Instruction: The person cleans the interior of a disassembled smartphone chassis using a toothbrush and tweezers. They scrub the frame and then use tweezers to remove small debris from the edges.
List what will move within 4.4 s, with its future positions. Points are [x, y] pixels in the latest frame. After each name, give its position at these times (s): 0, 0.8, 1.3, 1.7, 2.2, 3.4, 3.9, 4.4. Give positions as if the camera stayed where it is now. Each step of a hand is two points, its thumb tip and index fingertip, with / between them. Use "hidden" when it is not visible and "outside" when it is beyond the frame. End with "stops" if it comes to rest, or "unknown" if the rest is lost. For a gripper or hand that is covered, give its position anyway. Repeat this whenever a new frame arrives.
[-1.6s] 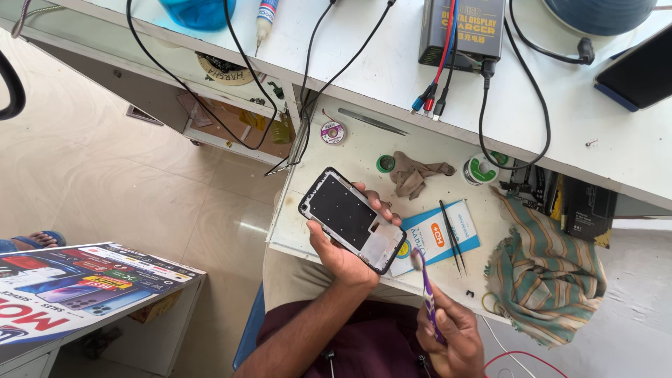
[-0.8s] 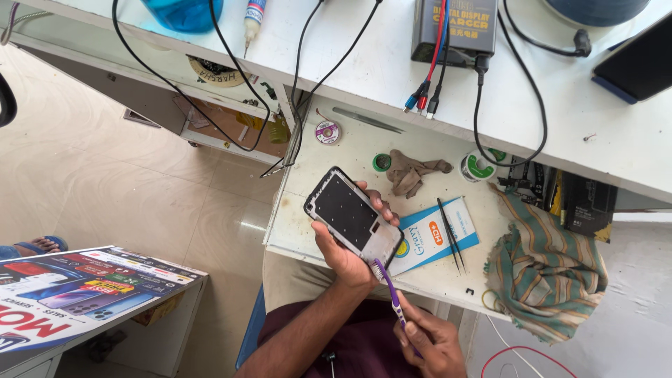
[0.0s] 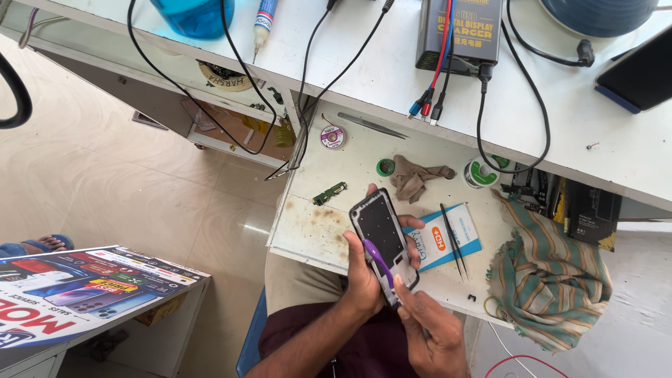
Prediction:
smartphone chassis: [384, 247] [367, 248] [367, 258] [374, 266] [383, 255] [382, 259] [380, 257] [376, 256]
purple toothbrush: [391, 278] [380, 275] [379, 286] [405, 247] [413, 249] [412, 239] [406, 241] [403, 246]
left hand: [342, 232]/[371, 187] [327, 227]/[356, 194] [326, 235]/[359, 200] [334, 261]/[363, 206] [358, 245]/[385, 204] [356, 236]/[380, 208] [351, 231]/[377, 204] [344, 229]/[370, 201]
right hand: [401, 307]/[398, 278] [393, 300]/[385, 274] [391, 309]/[383, 282] [409, 270]/[413, 241] [421, 271]/[419, 247] [420, 264]/[416, 234] [415, 268]/[413, 237] [415, 273]/[411, 241]

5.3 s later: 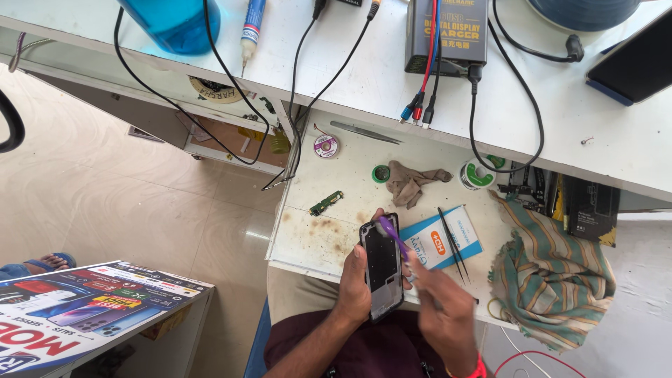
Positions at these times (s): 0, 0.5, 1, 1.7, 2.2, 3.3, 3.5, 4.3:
smartphone chassis: [382, 266] [383, 266] [375, 256] [368, 252] [380, 257] [366, 253] stops
purple toothbrush: [404, 253] [406, 252] [409, 262] [419, 299] [408, 242] [410, 335] [407, 336] [423, 315]
left hand: [352, 247]/[379, 213] [351, 244]/[382, 211] [340, 237]/[360, 204] [331, 236]/[352, 203] [349, 240]/[367, 207] [325, 238]/[352, 204] [324, 238]/[351, 205] [326, 247]/[350, 207]
right hand: [419, 276]/[418, 248] [424, 279]/[419, 251] [425, 288]/[416, 258] [427, 322]/[425, 297] [420, 269]/[414, 243] [422, 351]/[415, 324] [426, 345]/[420, 339] [432, 338]/[430, 312]

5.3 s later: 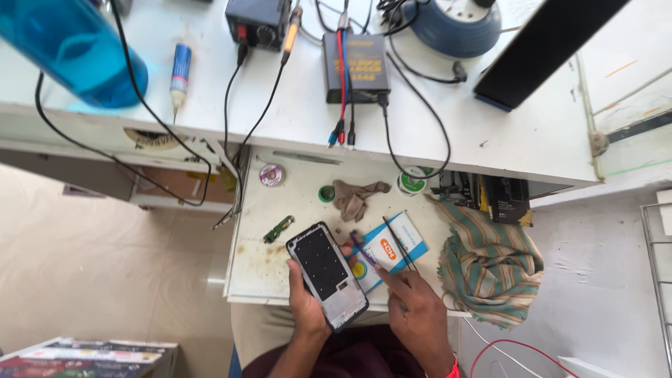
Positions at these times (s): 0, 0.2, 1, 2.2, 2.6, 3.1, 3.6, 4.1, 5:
smartphone chassis: [327, 275] [329, 276] [333, 276] [310, 257] [304, 256] [307, 253] [311, 251] [344, 275] [357, 288]
purple toothbrush: [376, 265] [389, 279] [389, 279] [371, 305] [379, 302] [384, 295] [383, 310] [364, 306] [372, 280]
left hand: [286, 262]/[331, 243] [291, 263]/[330, 241] [294, 265]/[336, 246] [263, 252]/[307, 220] [258, 253]/[297, 218] [260, 250]/[301, 216] [261, 247]/[304, 215] [300, 269]/[352, 245] [322, 270]/[364, 255]
right hand: [395, 292]/[385, 270] [434, 239]/[436, 222] [398, 260]/[401, 246] [387, 327]/[379, 304] [390, 325]/[385, 301] [393, 318]/[391, 296] [395, 332]/[391, 308] [379, 327]/[372, 300] [383, 298]/[380, 271]

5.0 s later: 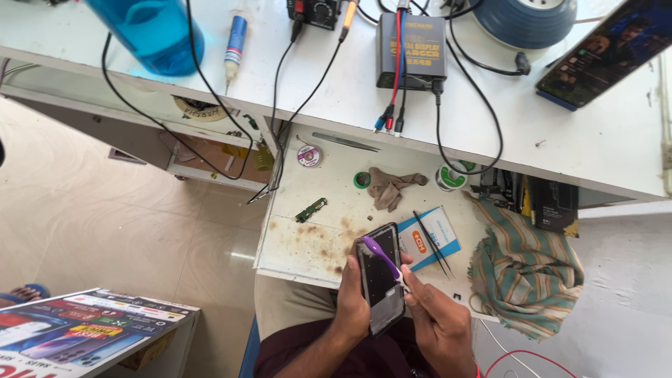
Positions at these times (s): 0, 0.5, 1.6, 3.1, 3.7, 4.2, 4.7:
smartphone chassis: [380, 278] [372, 271] [378, 268] [365, 279] [386, 297] [391, 328] [395, 335]
purple toothbrush: [398, 273] [405, 250] [390, 258] [401, 257] stops
black tweezers: [433, 243] [433, 243] [433, 243] [434, 245] [475, 266] [548, 322] [498, 334]
left hand: [347, 257]/[390, 246] [337, 248]/[381, 236] [354, 237]/[386, 238] [331, 245]/[387, 250] [351, 265]/[409, 269] [353, 288]/[419, 304] [359, 296]/[419, 310]
right hand: [406, 291]/[406, 264] [417, 273]/[418, 246] [399, 277]/[400, 253] [434, 267]/[437, 251] [488, 276]/[472, 254] [498, 319]/[497, 306] [450, 316]/[480, 307]

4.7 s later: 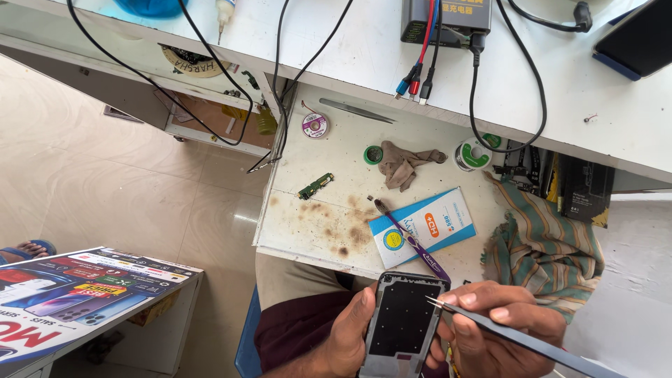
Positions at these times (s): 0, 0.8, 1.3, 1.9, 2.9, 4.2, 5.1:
black tweezers: [525, 340] [505, 337] [508, 337] [513, 337] [520, 336] [516, 339] [491, 323]
left hand: [365, 285]/[429, 301] [365, 294]/[442, 303] [366, 293]/[439, 294] [364, 293]/[437, 295] [364, 292]/[435, 295] [362, 295]/[432, 295] [372, 307]/[414, 270]
right hand: [467, 314]/[502, 306] [466, 318]/[487, 307] [467, 315]/[490, 304] [465, 315]/[486, 302] [466, 307]/[486, 297] [461, 307]/[483, 297] [444, 292]/[457, 287]

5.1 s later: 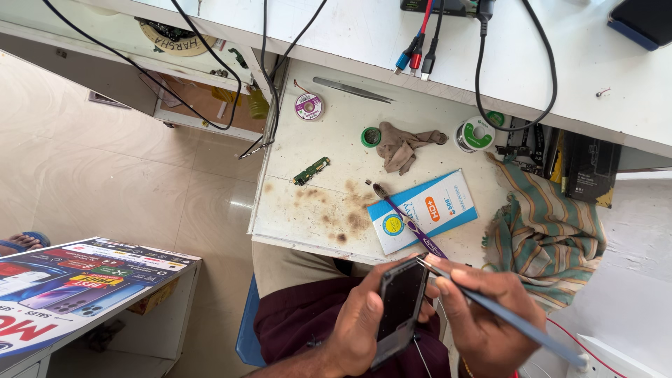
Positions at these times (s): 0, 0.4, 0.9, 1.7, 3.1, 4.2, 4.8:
smartphone chassis: [400, 312] [400, 317] [381, 262] [341, 220] [351, 217] stops
black tweezers: [499, 311] [517, 311] [523, 268] [511, 255] [485, 313] [487, 317] [494, 310]
left hand: [373, 296]/[417, 257] [360, 287]/[421, 269] [368, 237]/[386, 215] [340, 219]/[312, 180] [410, 274]/[397, 244] [415, 265]/[407, 259] [417, 263]/[411, 254]
right hand: [449, 279]/[462, 274] [473, 284]/[485, 282] [482, 242]/[496, 239] [472, 233]/[485, 230] [438, 277]/[455, 271] [438, 283]/[456, 277] [442, 276]/[460, 271]

